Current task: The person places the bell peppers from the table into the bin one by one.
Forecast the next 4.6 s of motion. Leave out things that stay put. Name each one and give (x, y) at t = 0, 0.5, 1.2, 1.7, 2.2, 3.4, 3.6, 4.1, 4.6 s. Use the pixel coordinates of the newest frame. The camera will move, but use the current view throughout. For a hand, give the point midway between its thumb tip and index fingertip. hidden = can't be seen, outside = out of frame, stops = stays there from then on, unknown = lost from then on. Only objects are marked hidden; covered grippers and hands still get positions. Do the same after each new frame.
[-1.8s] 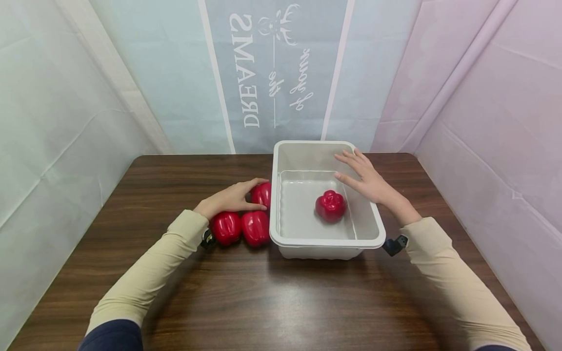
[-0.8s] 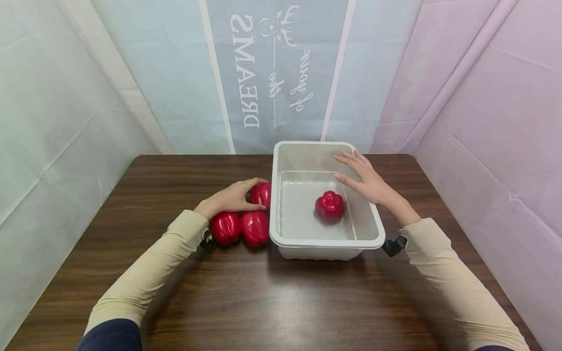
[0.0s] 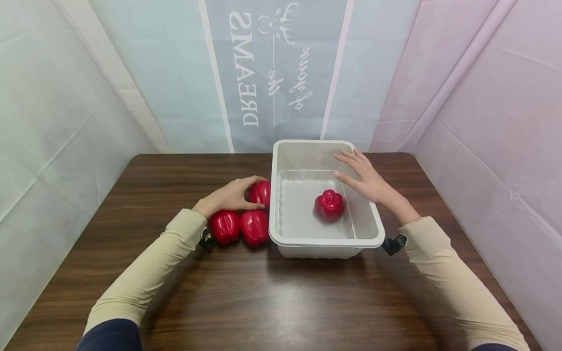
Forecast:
red bell pepper: (260, 194) (259, 193) (258, 190) (256, 188) (255, 186) (253, 182) (252, 180) (252, 178) (252, 174)
left hand: (268, 194) (266, 193) (264, 188) (262, 187) (260, 184) (258, 180) (257, 179) (257, 175) (255, 172)

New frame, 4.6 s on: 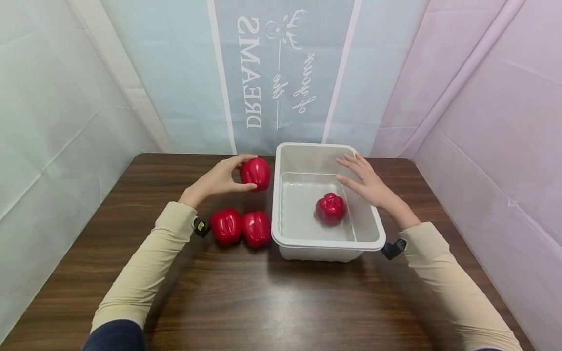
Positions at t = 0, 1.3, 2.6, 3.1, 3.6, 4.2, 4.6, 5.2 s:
red bell pepper: (256, 175) (256, 166) (259, 163) (259, 161) (259, 158) (261, 155) (263, 151) (267, 152)
left hand: (259, 173) (259, 165) (262, 160) (262, 159) (263, 156) (264, 153) (266, 149) (269, 149)

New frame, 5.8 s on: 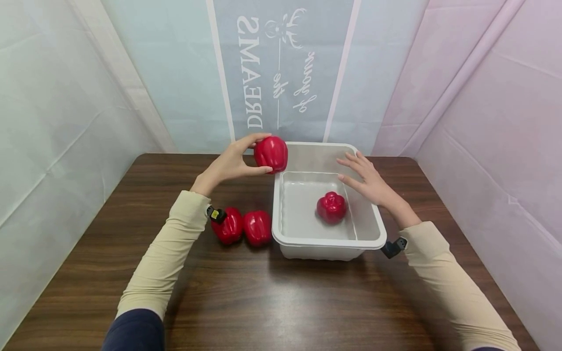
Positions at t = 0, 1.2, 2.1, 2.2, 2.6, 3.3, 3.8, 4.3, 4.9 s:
red bell pepper: (271, 155) (277, 153) (281, 154) (282, 154) (284, 153) (285, 153) (288, 156) (291, 157) (292, 159)
left hand: (274, 152) (281, 150) (286, 152) (286, 152) (288, 151) (290, 151) (294, 153) (296, 155) (298, 156)

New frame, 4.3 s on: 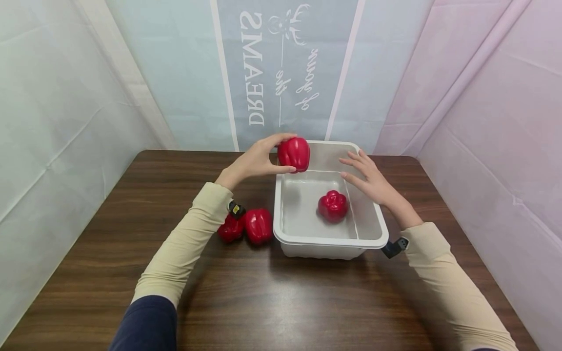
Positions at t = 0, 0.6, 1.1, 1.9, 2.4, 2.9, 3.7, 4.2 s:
red bell pepper: (294, 155) (295, 157) (296, 157) (299, 204) stops
left hand: (300, 153) (301, 154) (301, 155) (300, 147) (292, 150) (288, 153) (281, 159) (279, 160)

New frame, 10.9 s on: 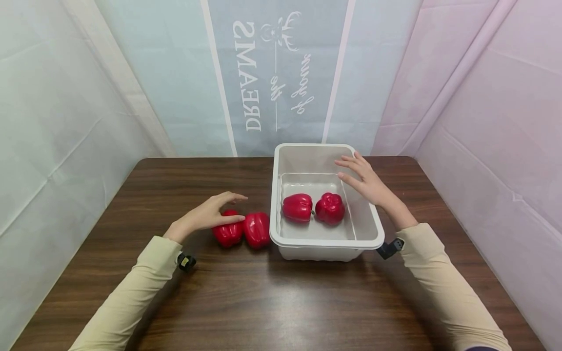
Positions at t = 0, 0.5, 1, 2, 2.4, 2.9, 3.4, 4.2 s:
left hand: (246, 211) (245, 214) (244, 217) (245, 224) (244, 226) (244, 230) (244, 231) (242, 226)

